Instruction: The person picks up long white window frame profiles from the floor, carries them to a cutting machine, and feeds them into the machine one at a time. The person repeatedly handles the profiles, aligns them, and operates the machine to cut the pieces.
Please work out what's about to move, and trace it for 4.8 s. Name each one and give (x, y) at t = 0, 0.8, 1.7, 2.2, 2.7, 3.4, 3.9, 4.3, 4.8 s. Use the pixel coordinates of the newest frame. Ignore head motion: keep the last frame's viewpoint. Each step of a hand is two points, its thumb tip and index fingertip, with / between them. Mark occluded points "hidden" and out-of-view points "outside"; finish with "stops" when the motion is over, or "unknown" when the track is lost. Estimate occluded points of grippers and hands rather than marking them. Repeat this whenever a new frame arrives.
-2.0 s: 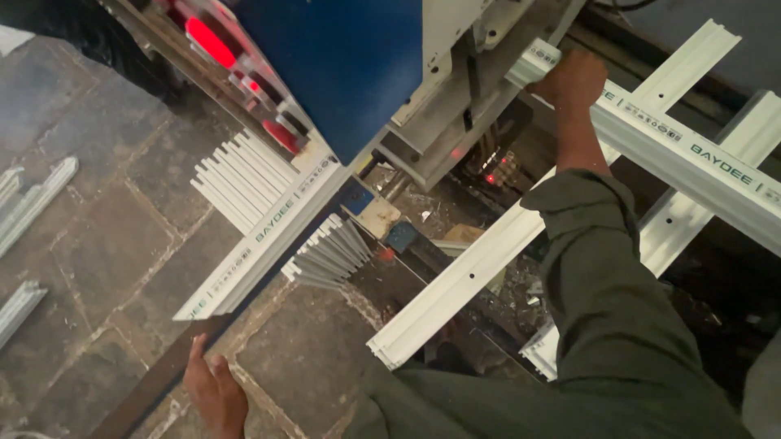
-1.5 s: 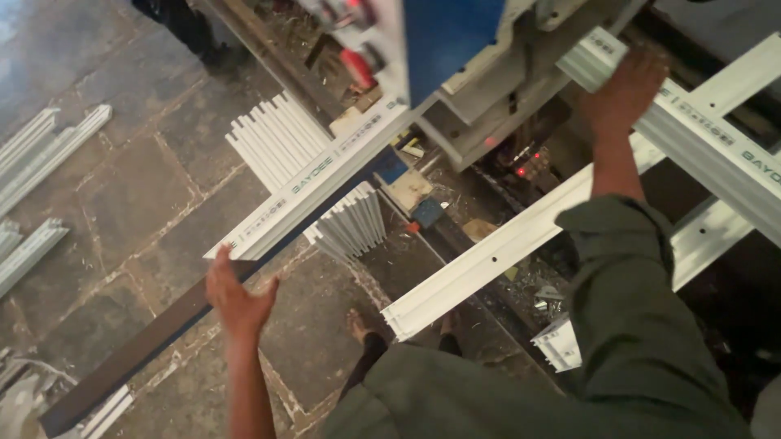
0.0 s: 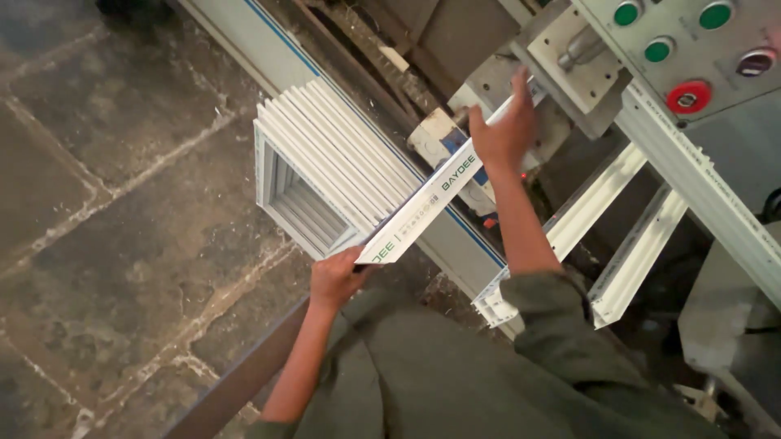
white mitred BAYDEE profile: (639, 250) (639, 250) (639, 250) (639, 250) (611, 242) (595, 316) (591, 382) (605, 395) outside
white mitred BAYDEE profile: (442, 185) (457, 182) (458, 189) (478, 199) stops
left hand: (377, 265)/(366, 247) (379, 266)/(367, 250) (376, 263)/(350, 248) (509, 366)/(493, 352) (616, 273)/(585, 250) (553, 382)/(548, 357) outside outside/(530, 432) outside/(642, 424)
right hand: (475, 108)/(523, 67) (521, 130)/(605, 92) (448, 369)/(443, 352) outside outside (627, 395)/(625, 385) (581, 385)/(591, 373) (568, 437)/(578, 417) outside

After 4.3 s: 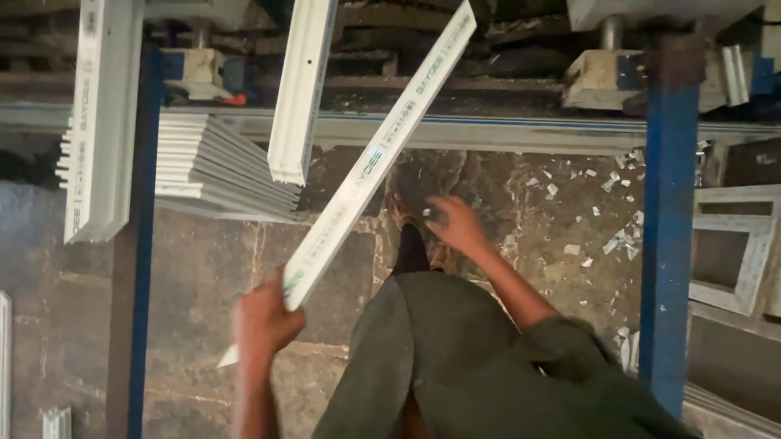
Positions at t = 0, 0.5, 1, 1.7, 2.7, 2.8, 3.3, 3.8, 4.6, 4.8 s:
white mitred BAYDEE profile: (366, 173) (345, 244) (449, 183) (644, 186) (745, 130) (749, 123) (736, 126) (751, 118) (739, 128) (737, 133)
left hand: (289, 307)/(282, 262) (155, 262)/(199, 209) (411, 96)/(418, 79) (630, 159)/(676, 132) (767, 133)/(710, 82) (773, 131)/(718, 84) (738, 192)/(710, 192) (754, 185)/(734, 182) (753, 186)/(729, 184) (756, 184)/(725, 182)
right hand: (428, 226)/(433, 200) (464, 262)/(469, 221) (518, 304)/(530, 303) (620, 328)/(652, 341) (729, 225)/(713, 210) (722, 226)/(694, 217) (710, 226)/(682, 218) outside (770, 229)/outside (753, 331)/(746, 316)

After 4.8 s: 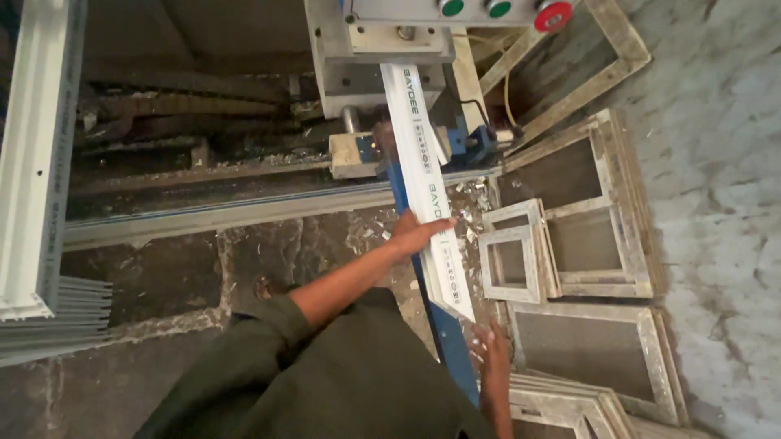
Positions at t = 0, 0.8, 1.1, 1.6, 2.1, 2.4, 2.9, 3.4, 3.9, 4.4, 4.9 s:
white mitred BAYDEE profile: (426, 190) (423, 189) (413, 176) stops
left hand: (450, 225)/(441, 224) (423, 210)/(412, 231) (299, 253)/(302, 267) (167, 282)/(162, 300) (151, 221)/(153, 229) (146, 234)/(156, 235) (184, 282)/(189, 286) (216, 311)/(212, 318) (168, 255)/(166, 262) (154, 231)/(153, 238) (155, 217)/(154, 223)
right hand: (492, 334)/(493, 320) (472, 285)/(466, 274) (410, 115)/(483, 74) (401, 22)/(496, 26) (394, 21)/(486, 22) (397, 27)/(488, 26) (368, 60)/(470, 32) (350, 120)/(404, 76) (304, 259)/(311, 250) (293, 234)/(295, 235) (303, 233)/(303, 239)

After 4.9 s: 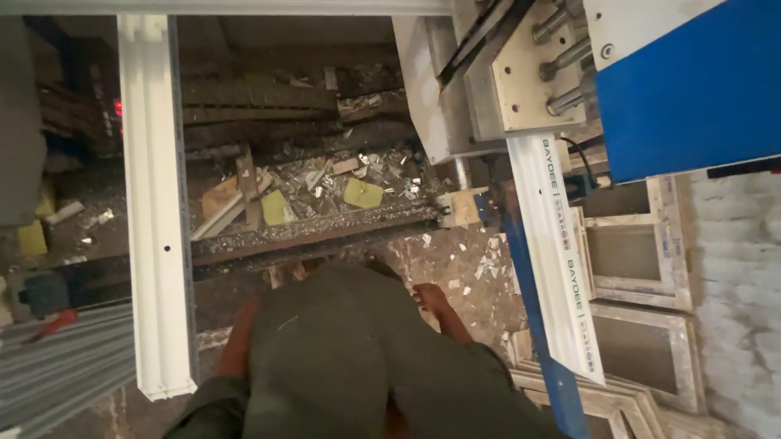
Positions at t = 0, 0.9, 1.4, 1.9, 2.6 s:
left hand: (277, 277)/(266, 276) (277, 276)/(265, 272) (294, 295)/(292, 293) (318, 260)/(326, 265) (357, 245)/(353, 251)
right hand: (409, 279)/(404, 282) (397, 278)/(396, 277) (414, 274)/(410, 280) (389, 262)/(388, 262) (402, 256)/(401, 261)

